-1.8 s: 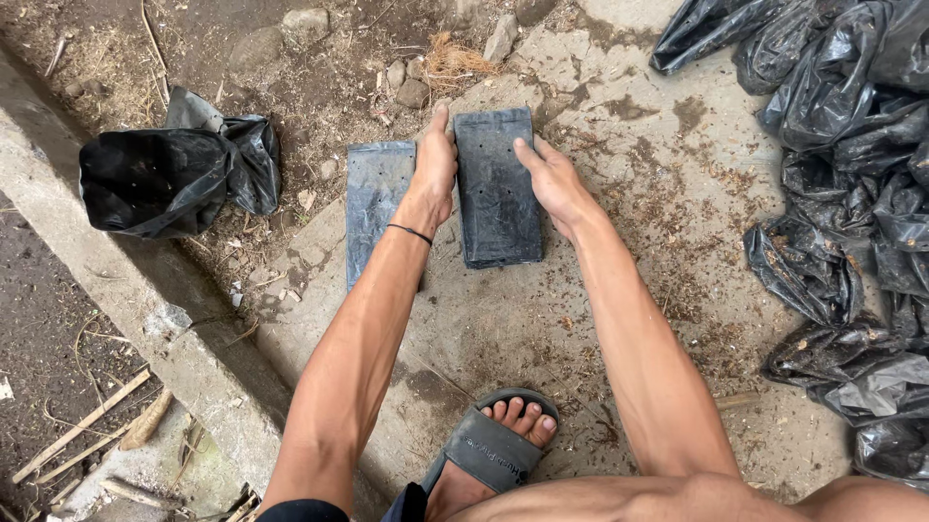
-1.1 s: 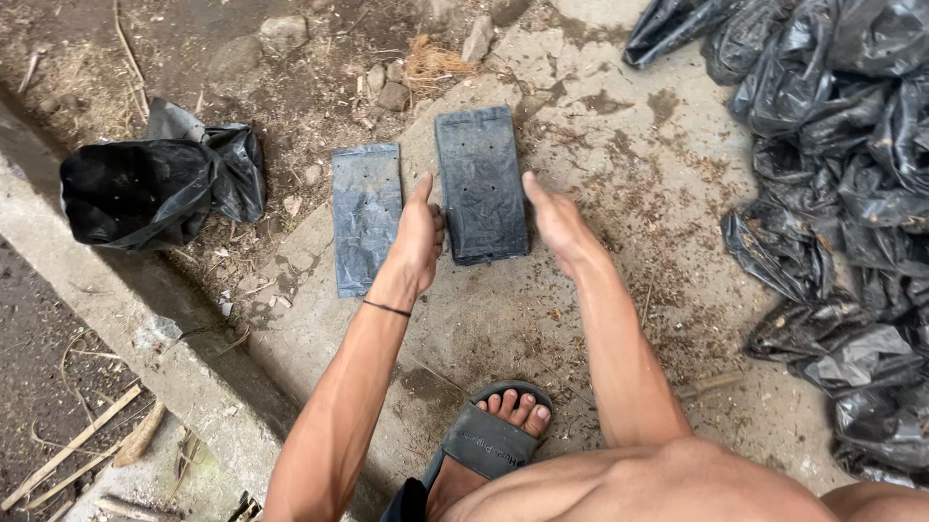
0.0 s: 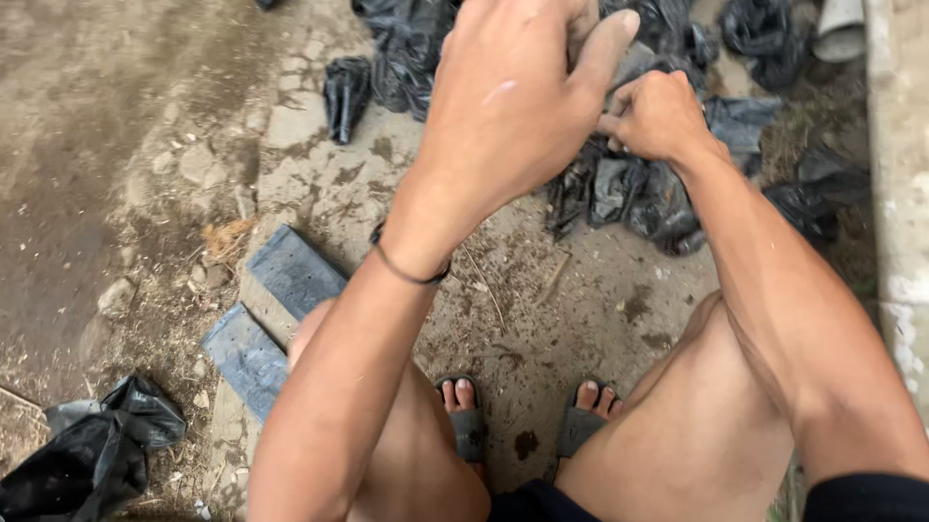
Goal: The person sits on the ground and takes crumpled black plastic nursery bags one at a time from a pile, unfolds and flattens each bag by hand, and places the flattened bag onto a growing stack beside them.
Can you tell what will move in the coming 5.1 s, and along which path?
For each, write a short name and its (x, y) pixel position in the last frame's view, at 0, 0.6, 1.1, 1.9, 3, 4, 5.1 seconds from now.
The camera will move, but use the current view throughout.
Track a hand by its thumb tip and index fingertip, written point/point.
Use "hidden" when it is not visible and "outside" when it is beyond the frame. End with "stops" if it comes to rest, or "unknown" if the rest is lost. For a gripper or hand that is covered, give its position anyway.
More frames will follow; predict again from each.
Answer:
black plastic nursery bag: (569, 196) (570, 195) (571, 113) (495, 109) (525, 56) (507, 79) (513, 104)
left hand: (614, 27)/(565, 46) (515, 111)/(499, 106) (535, 89)/(519, 42) (509, 31)/(513, 46) (480, 41)/(474, 39) (462, 45)/(487, 30) (492, 113)/(488, 93)
right hand: (594, 124)/(604, 126) (577, 236)/(570, 231) (604, 83)/(621, 56) (529, 121)/(530, 82) (563, 61)/(553, 19) (565, 59)/(558, 29) (572, 93)/(556, 80)

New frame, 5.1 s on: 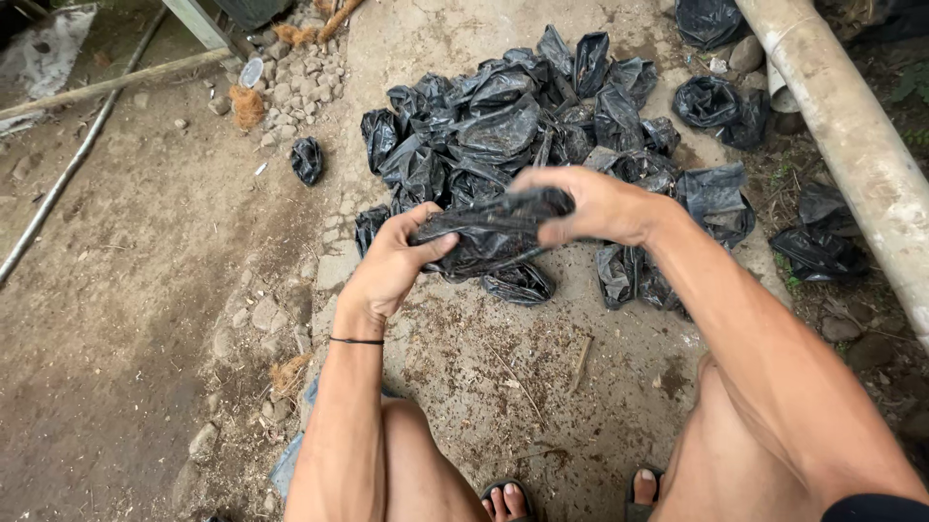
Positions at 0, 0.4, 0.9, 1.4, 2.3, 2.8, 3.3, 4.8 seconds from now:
black plastic nursery bag: (491, 232) (501, 222) (445, 198) (429, 198) (437, 165) (469, 171) (474, 190) (499, 201)
left hand: (466, 249)/(463, 233) (465, 236)/(476, 208) (405, 178)/(415, 181) (387, 181)/(415, 171) (425, 186)/(382, 140) (412, 202)/(437, 167) (442, 212)/(444, 186) (456, 204)/(455, 191)
right hand: (526, 220)/(515, 211) (535, 164)/(522, 169) (500, 221)/(518, 158) (480, 273)/(494, 205) (531, 157)/(539, 139) (537, 151)/(523, 148) (501, 214)/(499, 175) (541, 178)/(525, 166)

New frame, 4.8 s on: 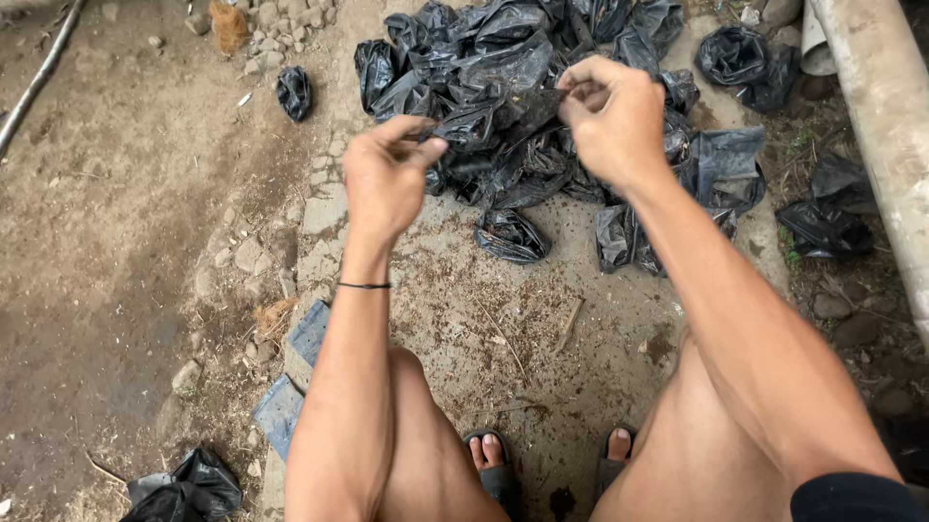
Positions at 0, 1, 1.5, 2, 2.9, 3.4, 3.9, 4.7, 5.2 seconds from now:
black plastic nursery bag: (501, 145) (490, 141) (481, 172) (560, 141) (506, 143) (470, 150) (482, 134) (477, 170) (472, 204)
left hand: (454, 144)/(454, 130) (417, 132)/(416, 129) (459, 144)/(445, 125) (545, 202)/(533, 177) (419, 120)/(416, 149) (392, 115)/(398, 146) (416, 118)/(415, 137) (437, 155)/(434, 144) (439, 164)/(444, 160)
right hand: (549, 122)/(533, 108) (554, 111)/(549, 106) (512, 191)/(510, 161) (603, 87)/(606, 86) (572, 112)/(582, 95) (507, 164)/(523, 117) (542, 110)/(533, 99) (527, 106)/(535, 82) (523, 137)/(519, 123)

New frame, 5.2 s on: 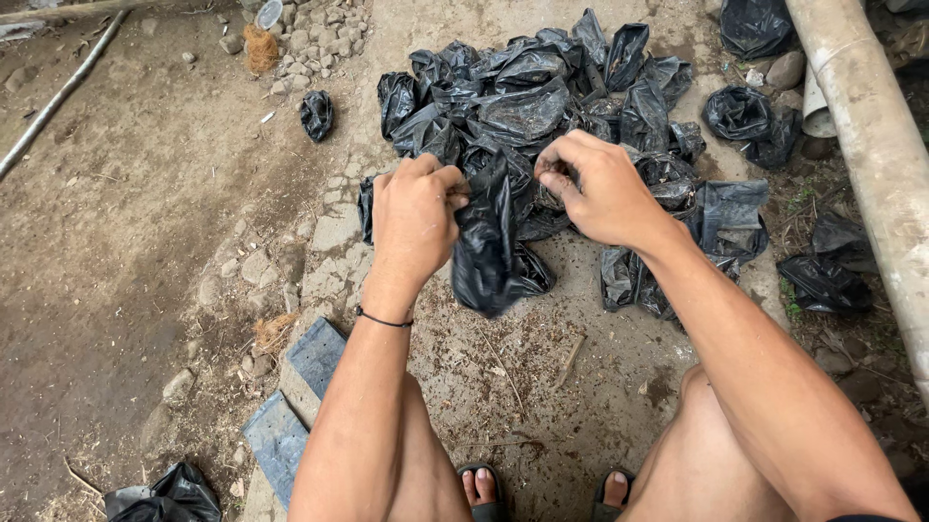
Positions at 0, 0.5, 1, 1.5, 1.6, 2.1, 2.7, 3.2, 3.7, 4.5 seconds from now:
black plastic nursery bag: (488, 239) (498, 232) (494, 223) (483, 159) (481, 158) (498, 174) (461, 164) (453, 175) (460, 177) (497, 176)
left hand: (459, 198)/(464, 196) (461, 198)/(464, 194) (469, 187)/(464, 176) (420, 160)/(405, 155) (414, 159)/(400, 155) (414, 164)/(412, 168) (372, 148)/(372, 149) (379, 149)/(389, 157) (380, 149)/(390, 162) (414, 166)/(406, 153)
right hand: (541, 180)/(538, 167) (536, 185)/(539, 167) (525, 176)/(526, 166) (545, 158)/(540, 164) (553, 147)/(556, 154) (593, 116)/(588, 133) (546, 162)/(548, 174) (530, 173)/(529, 175) (514, 195)/(520, 201) (579, 122)/(560, 126)

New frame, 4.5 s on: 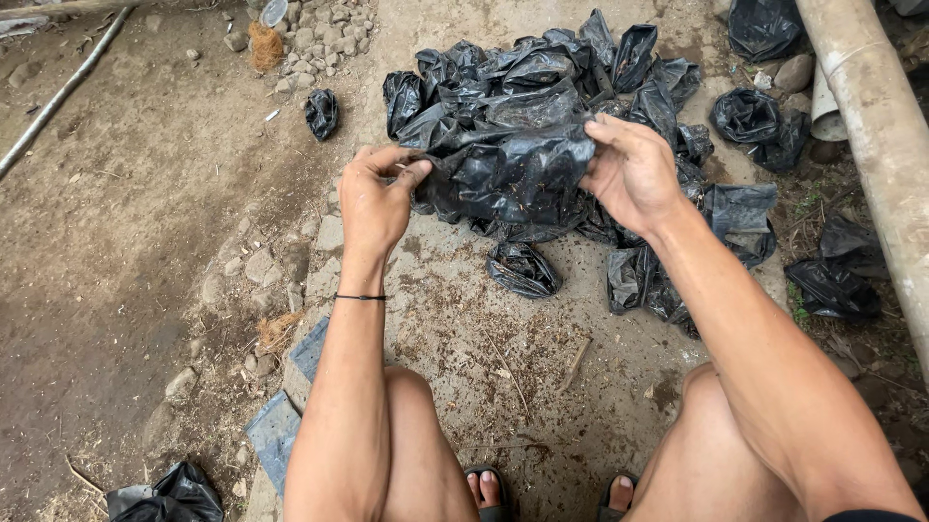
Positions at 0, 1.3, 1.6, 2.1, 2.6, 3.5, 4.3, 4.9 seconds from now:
black plastic nursery bag: (508, 177) (495, 197) (501, 189) (483, 196) (489, 215) (470, 213) (464, 221) (441, 195)
left hand: (424, 166)/(416, 154) (430, 176)/(423, 159) (417, 167)/(410, 152) (408, 153)/(402, 141) (462, 170)/(454, 153) (434, 167)/(429, 158) (424, 154)/(422, 141) (397, 154)/(385, 157)
right hand: (592, 124)/(573, 128) (564, 151)/(550, 160) (578, 142)/(581, 136) (551, 196)/(553, 168) (487, 224)/(500, 187) (535, 209)/(535, 163) (505, 233)/(499, 222) (544, 188)/(547, 150)

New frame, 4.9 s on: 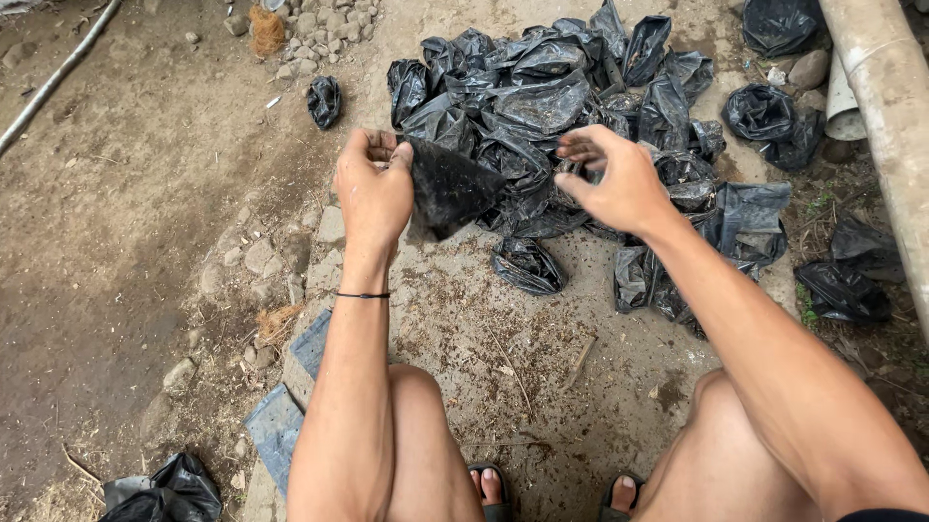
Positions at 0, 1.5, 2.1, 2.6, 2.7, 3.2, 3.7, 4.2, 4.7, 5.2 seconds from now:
black plastic nursery bag: (450, 188) (494, 190) (480, 188) (472, 217) (473, 216) (489, 226) (469, 209) (467, 208) (419, 176) (358, 242)
left hand: (405, 145)/(392, 147) (416, 136)/(411, 122) (404, 131)/(398, 119) (447, 140)/(443, 126) (436, 142)/(430, 128) (472, 166)/(472, 154) (450, 160)/(447, 148) (428, 149)/(422, 139) (321, 120)/(305, 98) (302, 224)/(284, 206)
right hand: (556, 183)/(560, 144) (550, 159)/(537, 180) (550, 174)/(564, 149) (520, 247)/(528, 235) (541, 245)/(541, 231) (488, 210)/(489, 185) (543, 245)/(542, 188) (503, 243)/(496, 231) (472, 228)/(463, 216) (410, 278)/(396, 255)

